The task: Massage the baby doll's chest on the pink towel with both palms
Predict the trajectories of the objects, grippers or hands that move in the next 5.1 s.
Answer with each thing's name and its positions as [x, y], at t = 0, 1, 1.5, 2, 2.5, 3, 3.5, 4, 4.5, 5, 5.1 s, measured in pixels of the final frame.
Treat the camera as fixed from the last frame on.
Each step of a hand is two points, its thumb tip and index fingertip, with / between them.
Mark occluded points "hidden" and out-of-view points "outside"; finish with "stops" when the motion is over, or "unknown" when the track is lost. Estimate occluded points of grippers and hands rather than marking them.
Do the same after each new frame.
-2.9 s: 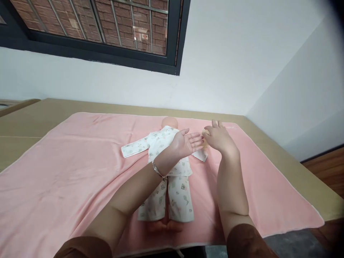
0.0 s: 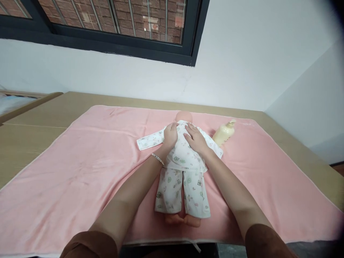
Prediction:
left hand: [175, 125]/[180, 126] [175, 126]/[180, 126] [178, 127]/[182, 127] [181, 131]/[180, 125] stops

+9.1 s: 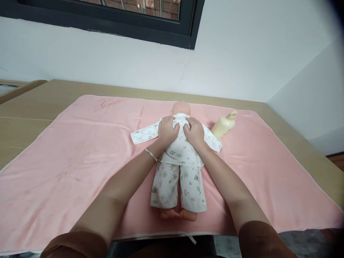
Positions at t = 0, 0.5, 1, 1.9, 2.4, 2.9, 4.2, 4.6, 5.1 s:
left hand: [177, 124]/[177, 120] [175, 122]/[175, 117] [175, 122]/[175, 117] [174, 122]/[175, 118] [175, 122]/[177, 118] [206, 150]/[207, 137] [200, 119]/[211, 120] [189, 117]/[202, 115] [190, 120]/[199, 118]
right hand: [187, 125]/[184, 119] [184, 125]/[182, 116] [182, 126]/[180, 118] [179, 128]/[179, 120] [195, 132]/[193, 122] [243, 120]/[242, 106] [222, 117]/[220, 108] [190, 132]/[185, 111] [193, 137]/[188, 117]

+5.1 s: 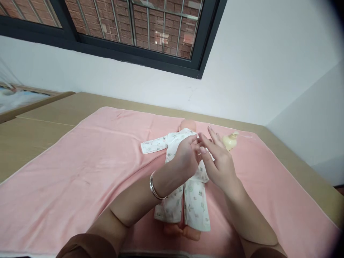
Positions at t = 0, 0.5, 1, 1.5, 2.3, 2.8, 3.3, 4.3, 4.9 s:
left hand: [200, 136]/[207, 135] [198, 132]/[209, 137] [192, 126]/[216, 126] unknown
right hand: [202, 150]/[199, 133] [187, 172]/[191, 140] [190, 168]/[201, 134] [197, 172]/[210, 134] [194, 182]/[210, 138] [185, 142]/[189, 129] [189, 142]/[188, 135] [190, 140]/[189, 133] [192, 139]/[191, 136]

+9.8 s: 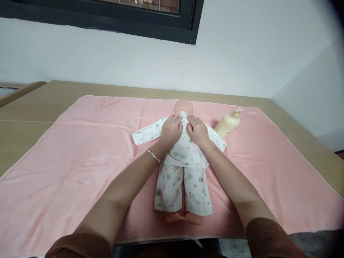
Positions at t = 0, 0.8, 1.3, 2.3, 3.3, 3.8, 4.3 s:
left hand: [180, 122]/[184, 119] [180, 122]/[180, 120] [180, 122]/[182, 121] [179, 122]/[179, 118] stops
right hand: [189, 124]/[185, 117] [190, 124]/[187, 120] [190, 124]/[186, 118] [189, 124]/[189, 117] [188, 124]/[187, 118] [195, 117]/[193, 112] [272, 99]/[265, 87]

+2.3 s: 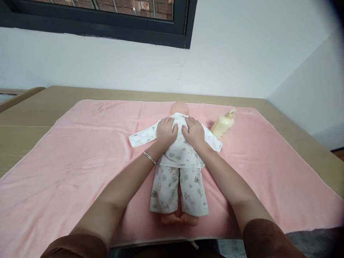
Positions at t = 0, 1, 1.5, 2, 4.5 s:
right hand: [184, 126]/[185, 119] [184, 126]/[183, 120] [190, 119]/[188, 113] [261, 100]/[255, 89] [132, 248]/[130, 163]

